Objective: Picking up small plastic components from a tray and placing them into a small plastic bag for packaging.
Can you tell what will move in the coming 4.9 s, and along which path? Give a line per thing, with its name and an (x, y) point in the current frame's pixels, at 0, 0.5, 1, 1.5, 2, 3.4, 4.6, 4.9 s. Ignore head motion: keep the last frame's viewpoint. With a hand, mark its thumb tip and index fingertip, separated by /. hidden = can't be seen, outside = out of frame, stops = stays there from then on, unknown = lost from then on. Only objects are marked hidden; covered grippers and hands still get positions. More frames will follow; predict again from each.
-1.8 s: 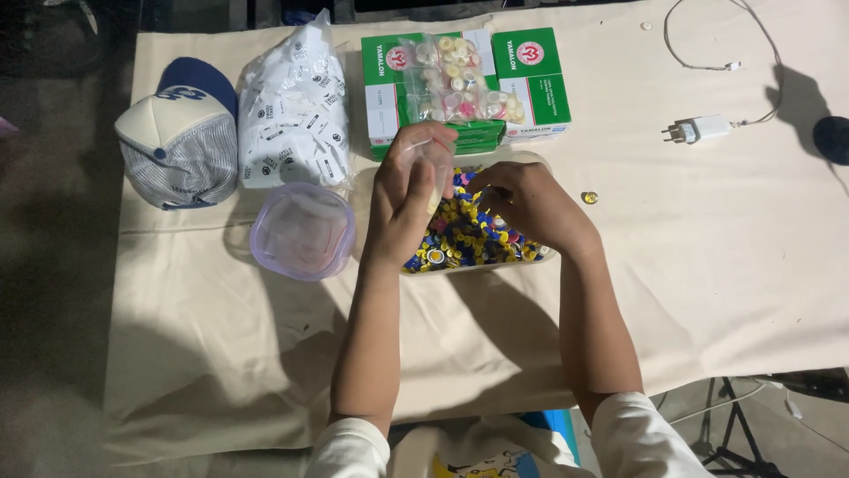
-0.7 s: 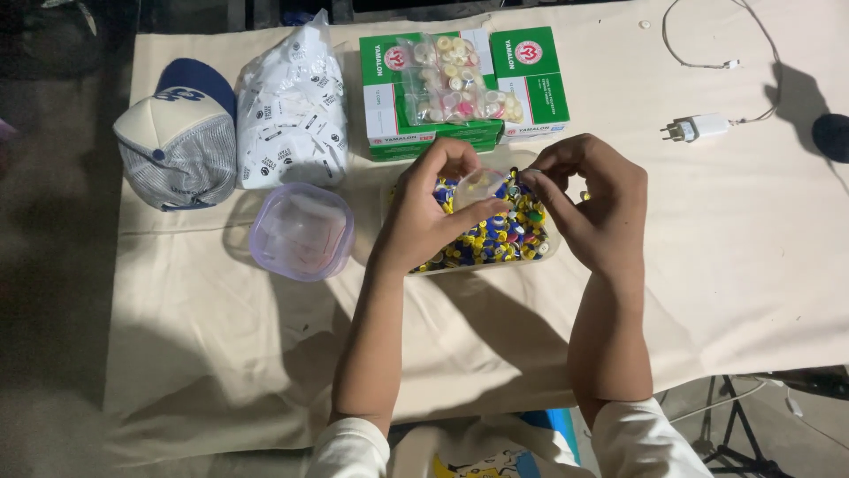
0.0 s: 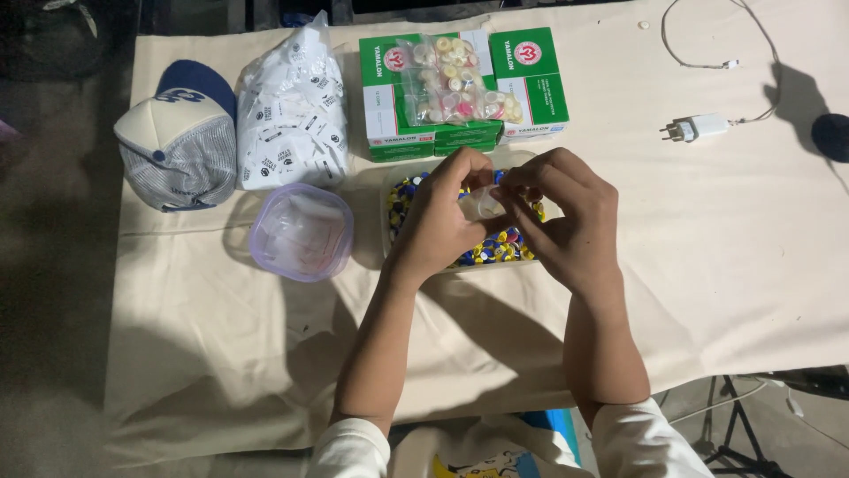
small clear zip bag of cream buttons: (483, 203) (464, 195) (507, 182) (502, 174) (500, 170) (508, 176) (500, 164) (507, 161)
left hand: (516, 212)/(492, 183) (508, 190)/(443, 204) (510, 210)/(490, 158) (499, 203)/(487, 173) (487, 189)/(484, 172) (494, 186)/(486, 176) (492, 187)/(491, 172) (488, 193)/(483, 177)
right hand: (496, 189)/(503, 185) (479, 245)/(483, 185) (491, 212)/(497, 208) (482, 207)/(483, 174) (488, 206)/(486, 180) (517, 183)/(525, 179) (505, 189)/(517, 187) (508, 188)/(511, 166)

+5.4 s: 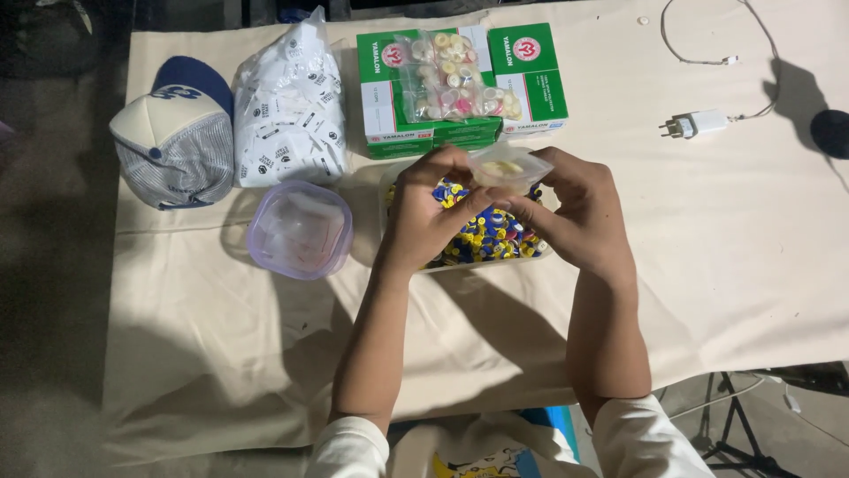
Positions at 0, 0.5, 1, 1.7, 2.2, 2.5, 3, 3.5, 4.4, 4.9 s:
small clear zip bag of cream buttons: (507, 171) (509, 151) (505, 153) (514, 151) (513, 149) (506, 158) (532, 152) (541, 160) (535, 162) (522, 161)
left hand: (500, 188)/(486, 181) (491, 191)/(480, 192) (497, 184)/(488, 181) (489, 176)/(489, 155) (496, 188)/(488, 171) (493, 186)/(490, 171) (482, 175)/(481, 182) (497, 181)/(476, 149) (504, 187)/(493, 180) (505, 205)/(492, 186)
right hand: (502, 202)/(510, 178) (500, 207)/(504, 184) (499, 194)/(520, 173) (507, 179)/(511, 161) (506, 180)/(493, 175) (503, 177)/(499, 168) (494, 201)/(492, 179) (508, 182)/(506, 162) (517, 190)/(503, 166) (522, 178)/(523, 165)

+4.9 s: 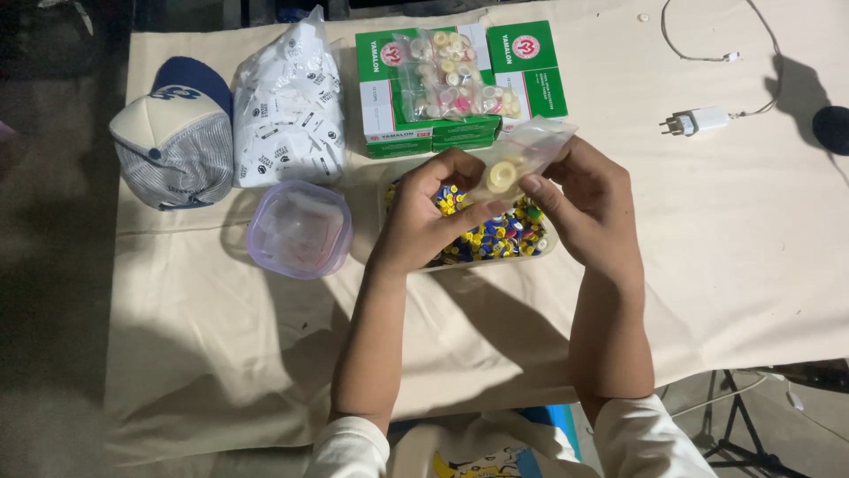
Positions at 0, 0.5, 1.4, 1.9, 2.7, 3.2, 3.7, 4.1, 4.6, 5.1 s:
small clear zip bag of cream buttons: (519, 161) (480, 162) (497, 169) (493, 182) (442, 149) (433, 152) (413, 156) (409, 156) (410, 149) (410, 145)
left hand: (502, 205)/(489, 186) (494, 196)/(475, 176) (485, 179)/(483, 173) (492, 181)/(484, 180) (428, 145)/(438, 146) (421, 146)/(428, 151) (394, 141)/(405, 128) (380, 138)/(394, 121) (386, 139)/(430, 124) (379, 130)/(433, 107)
right hand: (519, 178)/(520, 164) (493, 204)/(496, 171) (502, 186)/(510, 171) (504, 185)/(512, 173) (478, 201)/(477, 176) (464, 212)/(458, 188) (489, 188)/(471, 171) (495, 189)/(483, 175) (488, 189)/(480, 180) (490, 193)/(480, 181)

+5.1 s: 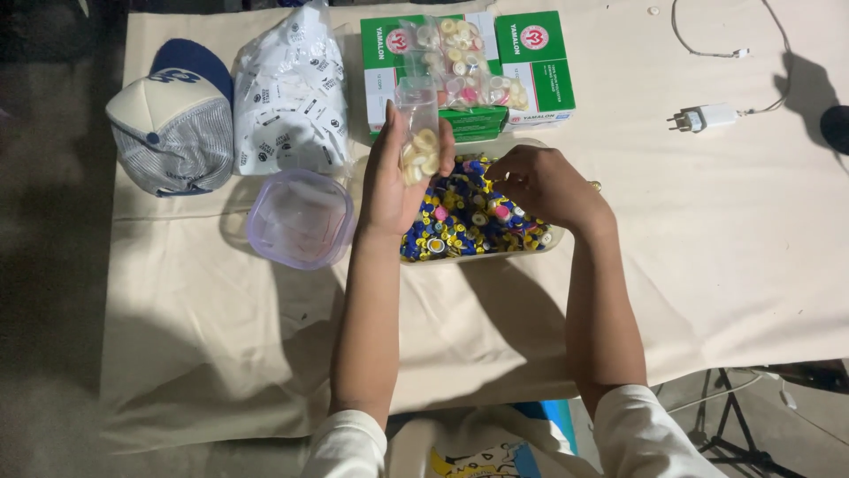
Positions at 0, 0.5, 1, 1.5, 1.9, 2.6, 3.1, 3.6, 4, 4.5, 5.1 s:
small clear zip bag of cream buttons: (419, 134) (423, 135) (420, 134) (421, 135) (422, 135) (422, 135) (425, 136) (460, 164) (482, 175) (477, 174) (419, 135)
small round white-rimmed button: hidden hidden hidden hidden hidden hidden (493, 164) (528, 145) (509, 161) hidden hidden
left hand: (388, 117)/(444, 95) (394, 115)/(450, 99) (389, 115)/(450, 106) (391, 117)/(448, 104) (391, 116)/(447, 100) (392, 115)/(447, 105) (398, 116)/(450, 108) (485, 167)/(484, 143) (502, 188)/(492, 157) (501, 183)/(485, 154) (395, 116)/(421, 96)
right hand: (498, 185)/(487, 173) (475, 197)/(466, 181) (494, 163)/(474, 157) (512, 160)/(482, 139) (485, 174)/(466, 164) (485, 174)/(469, 168) (488, 166)/(469, 160) (518, 152)/(532, 116) (511, 166)/(506, 156) (509, 162)/(502, 151) (488, 195)/(501, 169)

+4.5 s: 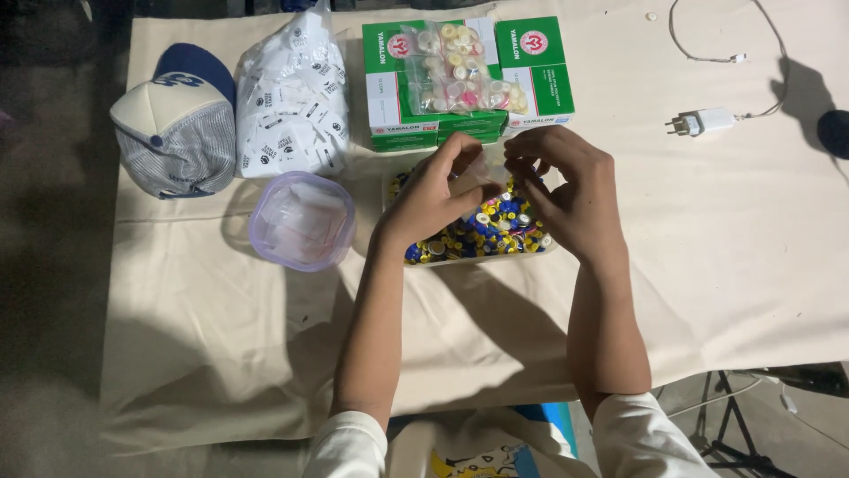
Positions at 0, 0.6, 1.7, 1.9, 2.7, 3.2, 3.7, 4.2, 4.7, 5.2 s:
small clear zip bag of cream buttons: (478, 177) (420, 138) (414, 137) (415, 136) (416, 136) (421, 137) (492, 177) (488, 190) (465, 176) (466, 177)
left hand: (501, 186)/(486, 157) (397, 119)/(422, 100) (393, 116)/(417, 98) (395, 116)/(419, 98) (395, 118)/(420, 98) (407, 126)/(432, 98) (513, 206)/(492, 166) (520, 215)/(491, 176) (505, 177)/(461, 178) (508, 179)/(463, 154)
right hand: (509, 165)/(502, 154) (488, 198)/(501, 172) (474, 175)/(469, 173) (478, 191)/(476, 190) (485, 172)/(475, 169) (519, 144)/(515, 137) (522, 158)/(529, 148) (506, 186)/(501, 172) (516, 194)/(505, 172) (461, 214)/(495, 209)

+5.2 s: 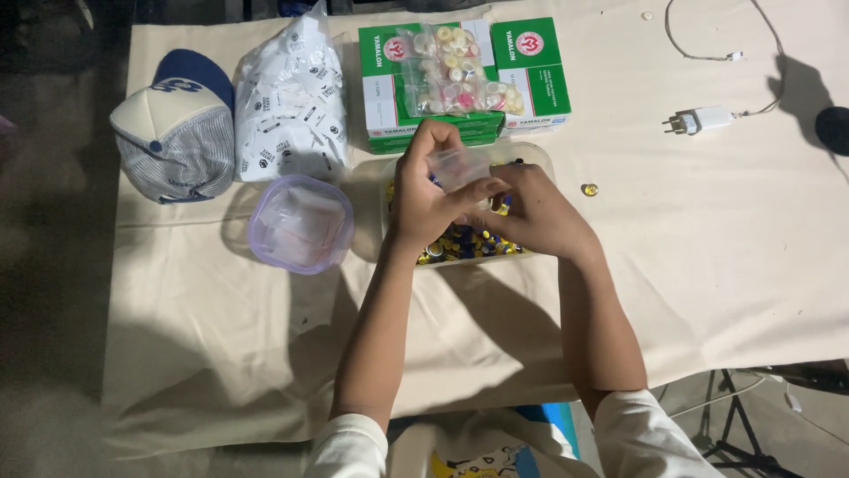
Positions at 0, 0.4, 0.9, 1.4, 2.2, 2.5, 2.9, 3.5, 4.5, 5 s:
small clear zip bag of cream buttons: (462, 178) (511, 143) (506, 178) (486, 165) (486, 181) (488, 163) (482, 158) (499, 155) (522, 147) (541, 114)
left hand: (502, 179)/(457, 156) (501, 184)/(488, 146) (495, 189)/(491, 142) (485, 172)/(490, 147) (477, 176)/(468, 138) (481, 171)/(477, 178) (479, 162)/(464, 176) (485, 169)/(482, 169) (480, 160)/(491, 145) (477, 156)/(469, 121)
right hand: (457, 215)/(491, 209) (489, 176)/(498, 165) (487, 200)/(495, 152) (488, 190)/(501, 169) (490, 188)/(497, 177) (485, 187)/(493, 179) (481, 181)/(490, 177) (483, 181)/(490, 170) (513, 175)/(505, 164) (523, 155)/(539, 137)

